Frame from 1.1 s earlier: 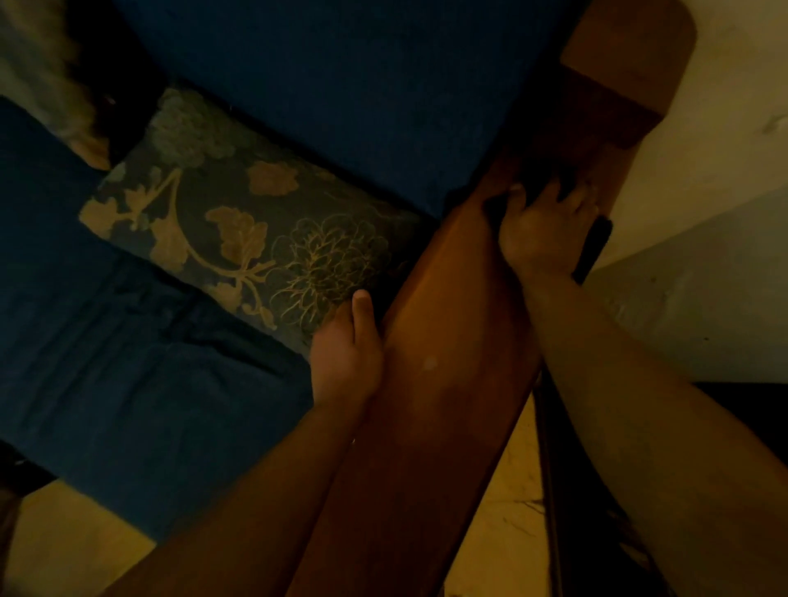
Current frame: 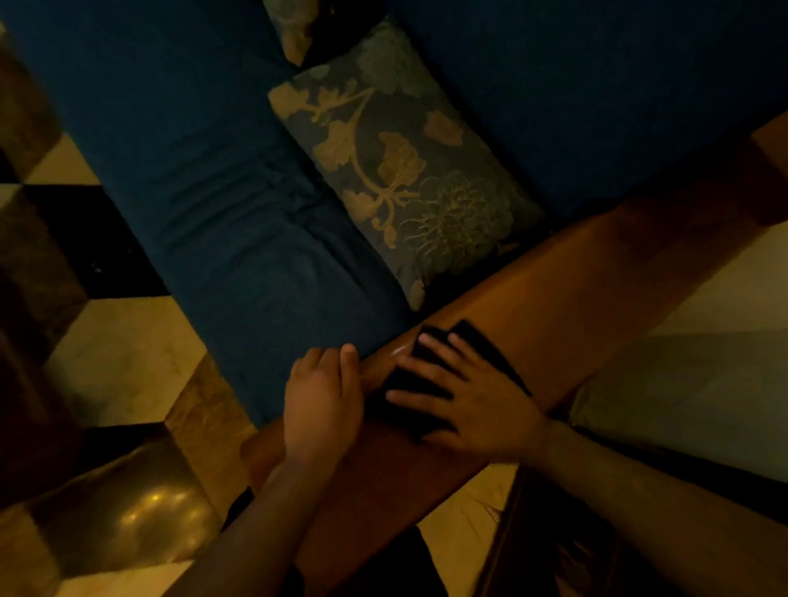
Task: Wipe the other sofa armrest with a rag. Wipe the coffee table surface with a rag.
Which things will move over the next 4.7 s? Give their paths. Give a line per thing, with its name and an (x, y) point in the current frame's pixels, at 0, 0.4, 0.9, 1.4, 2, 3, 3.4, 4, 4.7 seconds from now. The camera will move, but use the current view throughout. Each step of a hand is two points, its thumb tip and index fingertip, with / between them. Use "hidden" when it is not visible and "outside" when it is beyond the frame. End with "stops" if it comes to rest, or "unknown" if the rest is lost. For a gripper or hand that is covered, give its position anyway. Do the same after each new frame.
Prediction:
dark blue rag: (453, 375) (423, 397) (297, 477) outside hidden hidden hidden hidden outside
left hand: (343, 350)/(349, 382) (253, 444)/(259, 447) (220, 531)/(276, 516) outside unknown
right hand: (430, 398)/(412, 360) (365, 450)/(345, 402) (244, 530)/(252, 487) outside unknown

